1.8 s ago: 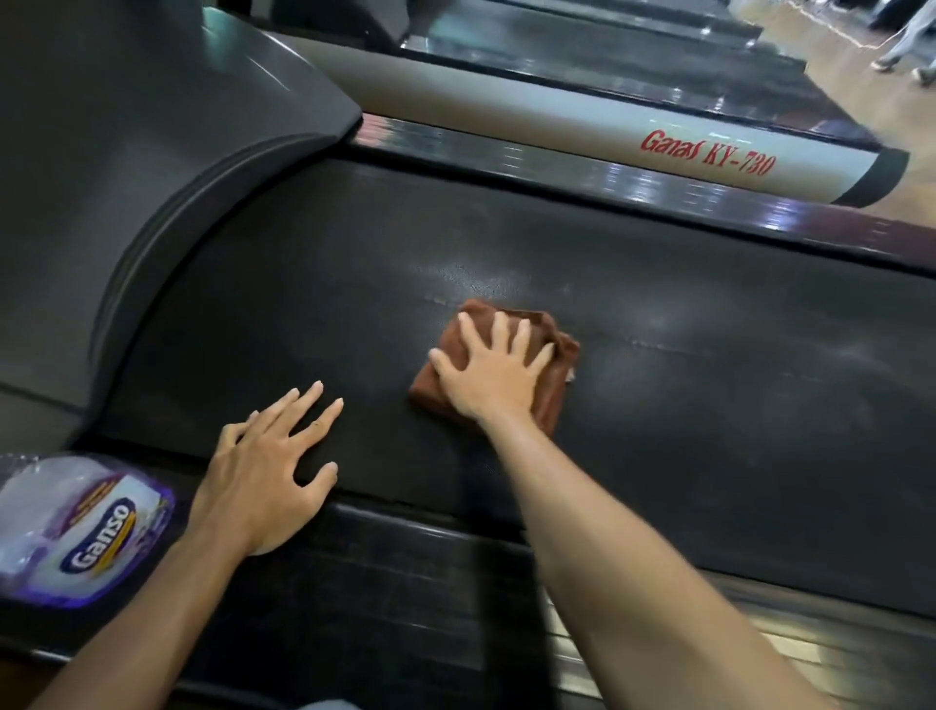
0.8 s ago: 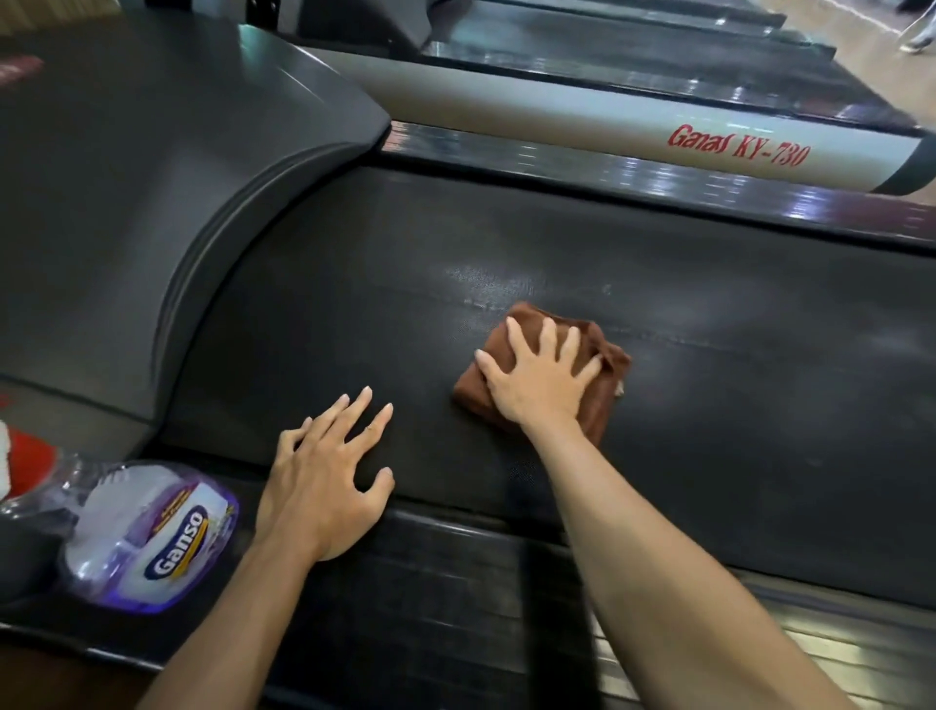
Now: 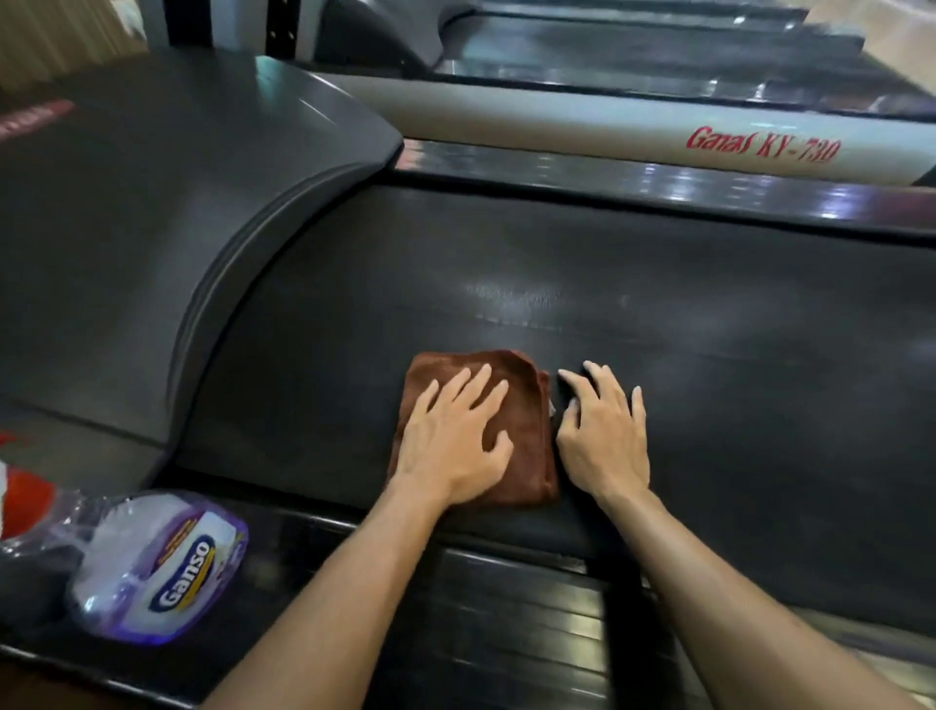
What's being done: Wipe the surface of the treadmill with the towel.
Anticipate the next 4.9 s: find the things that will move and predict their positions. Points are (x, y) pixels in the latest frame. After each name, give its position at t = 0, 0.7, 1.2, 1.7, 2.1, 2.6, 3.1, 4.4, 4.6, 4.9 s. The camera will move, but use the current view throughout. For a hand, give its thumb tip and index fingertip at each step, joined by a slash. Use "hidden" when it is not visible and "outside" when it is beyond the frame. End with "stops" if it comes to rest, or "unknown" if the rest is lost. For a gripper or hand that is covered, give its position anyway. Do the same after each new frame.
folded brown towel: (475, 427) (361, 356) (340, 348) (342, 353) (360, 379) (355, 410) (350, 426) (445, 340) (463, 376) (467, 398)
left hand: (505, 434)/(502, 379) (389, 357)/(359, 320) (371, 347)/(341, 315) (375, 347)/(344, 315) (395, 372)/(358, 336) (410, 398)/(352, 372) (405, 416)/(344, 387) (478, 359)/(464, 312) (501, 398)/(483, 341) (380, 376)/(383, 334)
right hand: (575, 403)/(566, 369) (569, 399)/(565, 365) (567, 402)/(565, 368) (557, 399)/(564, 365) (556, 399)/(564, 366) (556, 399)/(565, 365) (556, 399)/(565, 366) (572, 394)/(581, 345) (565, 389)/(571, 352) (492, 374)/(489, 341)

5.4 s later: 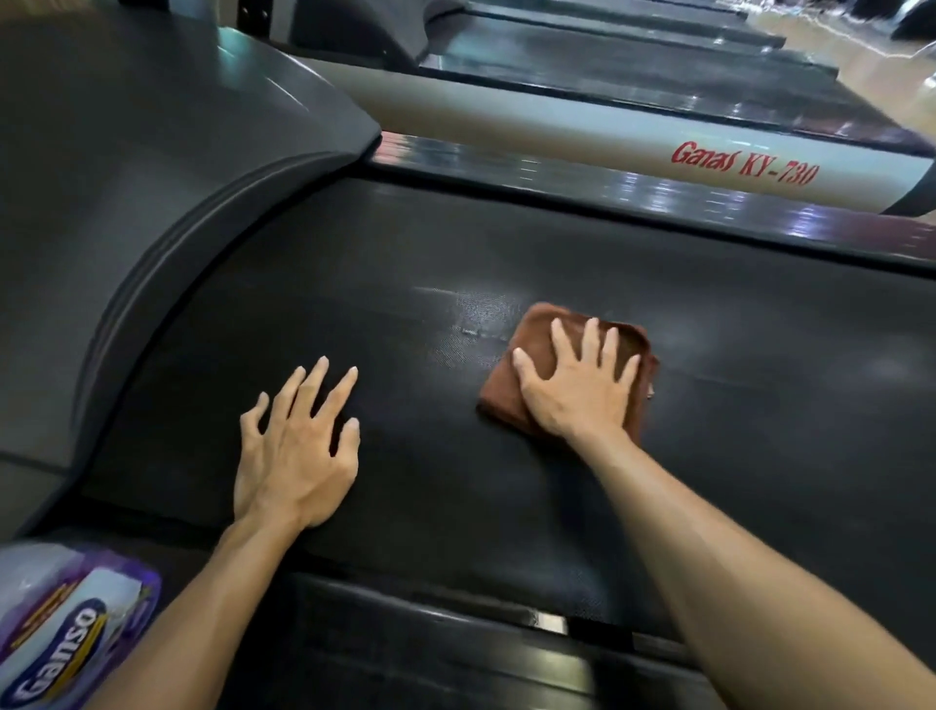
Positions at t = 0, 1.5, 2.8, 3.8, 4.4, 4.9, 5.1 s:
folded brown towel: (569, 376) (512, 387) (627, 375) (725, 440) (692, 428) (694, 445) (776, 549)
left hand: (351, 420)/(348, 366) (350, 415)/(319, 364) (402, 437)/(390, 374) (413, 443)/(405, 388) stops
right hand: (521, 354)/(562, 324) (452, 386)/(474, 338) (560, 366)/(593, 326) (657, 429)/(674, 373) (624, 423)/(642, 368) (622, 441)/(639, 382) (685, 544)/(693, 463)

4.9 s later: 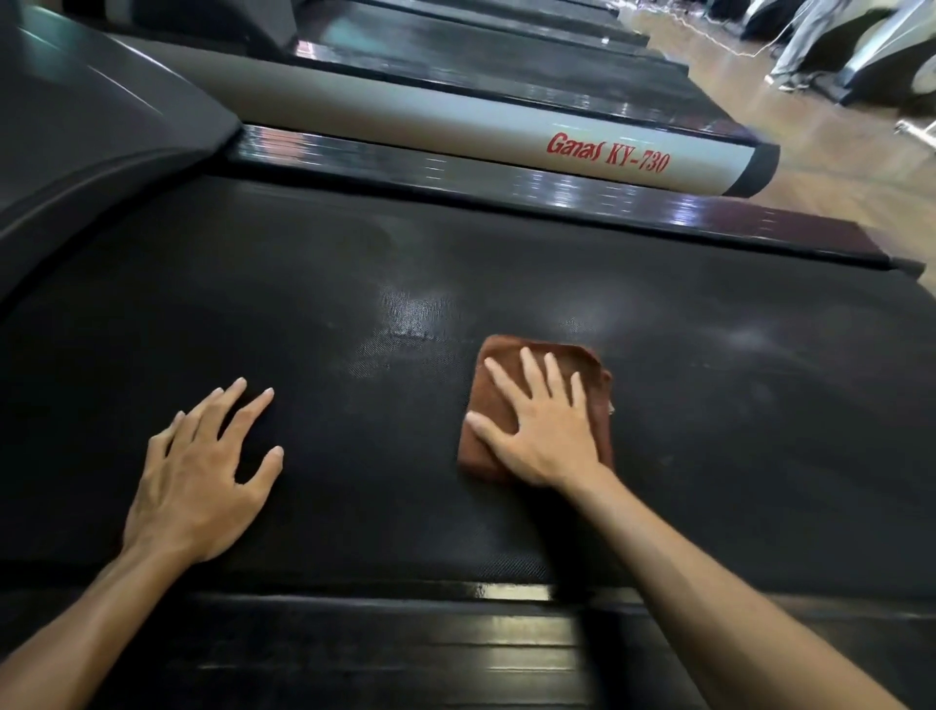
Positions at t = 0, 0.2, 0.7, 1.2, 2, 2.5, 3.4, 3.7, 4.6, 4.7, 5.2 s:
folded brown towel: (537, 411) (592, 490) (582, 492) (502, 441) (554, 365) (537, 378) (441, 300) (436, 377) (403, 414) (379, 387) (387, 456)
right hand: (473, 416)/(492, 361) (520, 499)/(533, 428) (513, 503)/(517, 431) (436, 457)/(442, 388) (504, 357)/(513, 323) (494, 379)/(503, 342) (397, 305)/(405, 276) (401, 400)/(395, 356) (369, 441)/(339, 393) (342, 415)/(316, 371) (324, 493)/(316, 419)

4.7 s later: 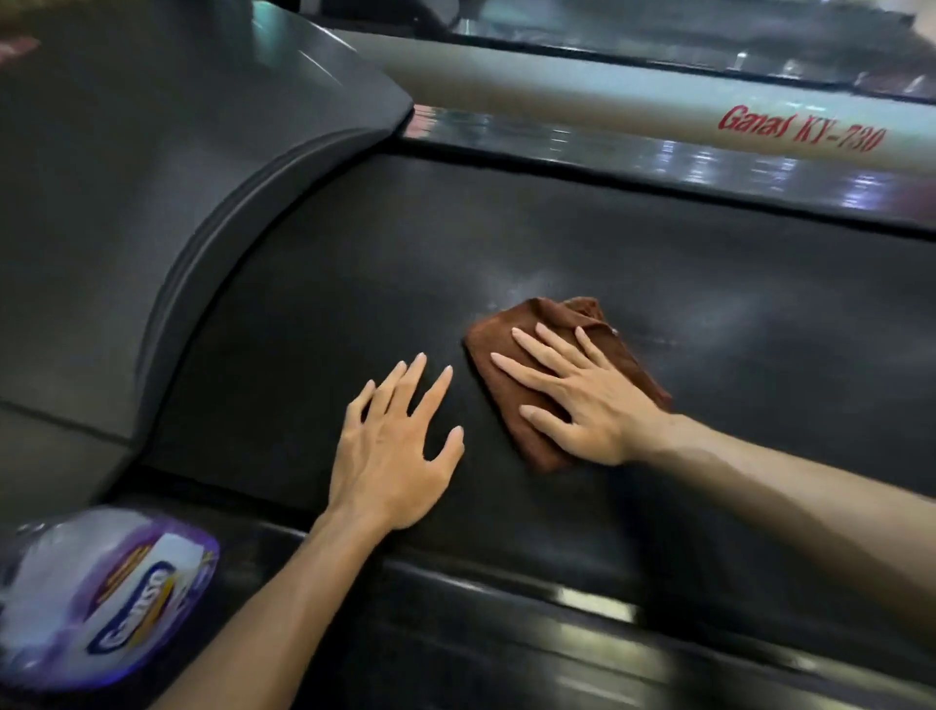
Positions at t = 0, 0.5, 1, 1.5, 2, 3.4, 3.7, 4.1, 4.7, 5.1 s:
folded brown towel: (563, 381) (576, 456) (465, 397) (494, 281) (482, 289) (440, 321) (442, 401) (442, 343) (452, 362) (462, 336)
left hand: (454, 428)/(442, 363) (449, 428)/(436, 367) (418, 379)/(433, 348) (518, 284)/(519, 251) (512, 295)/(503, 259) (473, 332)/(454, 285) (480, 412)/(456, 348) (477, 353)/(455, 304) (489, 377)/(470, 323) (494, 345)/(482, 298)
right hand: (525, 406)/(497, 356) (514, 485)/(501, 406) (487, 337)/(478, 297) (565, 353)/(571, 317) (558, 358)/(571, 317) (558, 357)/(572, 320) (560, 358)/(574, 319) (558, 357)/(572, 320) (554, 364)/(572, 325) (542, 334)/(570, 294)

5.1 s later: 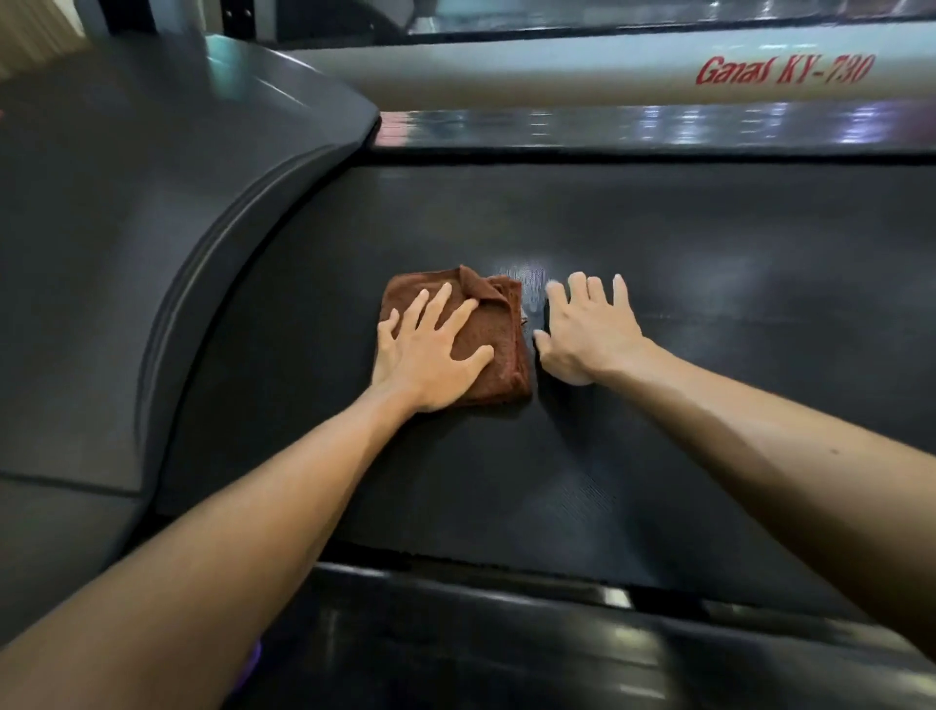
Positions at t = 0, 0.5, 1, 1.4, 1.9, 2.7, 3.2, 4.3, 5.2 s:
folded brown towel: (455, 338) (473, 217) (490, 213) (396, 212) (521, 209) (533, 230) (532, 230) (562, 247) (558, 229)
left hand: (488, 343)/(470, 296) (496, 222)/(488, 192) (513, 219)/(502, 189) (420, 212)/(400, 190) (541, 211)/(534, 184) (552, 228)/(548, 196) (433, 248)/(421, 212) (432, 249)/(424, 214) (400, 262)/(387, 228)
right hand: (537, 324)/(560, 279) (537, 299)/(566, 254) (537, 298)/(566, 252) (534, 299)/(566, 251) (534, 297)/(565, 248) (534, 288)/(594, 223) (495, 220)/(506, 187) (507, 243)/(522, 208) (503, 226)/(518, 198)

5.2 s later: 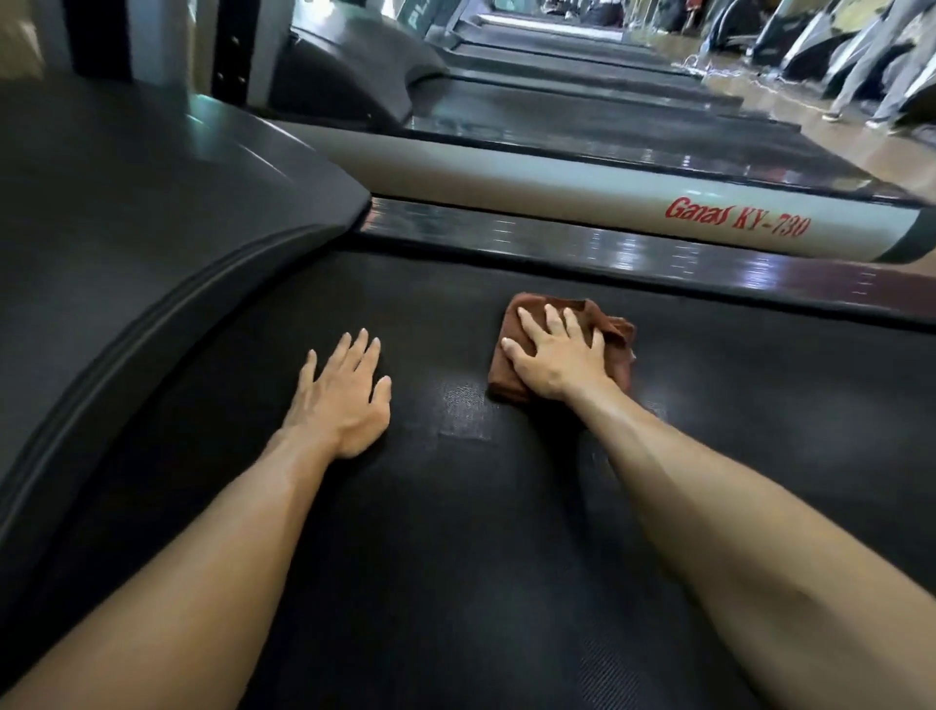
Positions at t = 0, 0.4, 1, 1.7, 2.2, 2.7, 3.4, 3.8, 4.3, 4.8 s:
folded brown towel: (562, 351) (519, 368) (612, 520) outside outside outside outside outside outside outside
left hand: (385, 373)/(372, 330) (333, 395)/(308, 349) (398, 492)/(359, 430) outside/(801, 579) outside/(768, 595) outside/(761, 595) outside/(767, 596) outside/(760, 592) outside/(766, 591) (805, 706)/(755, 592)
right hand: (503, 342)/(519, 312) (461, 358)/(476, 325) (532, 518)/(531, 448) outside/(900, 599) (915, 656)/(888, 553) (913, 607)/(913, 533) outside/(905, 613) (868, 522)/(876, 468) (917, 509)/(922, 464) outside

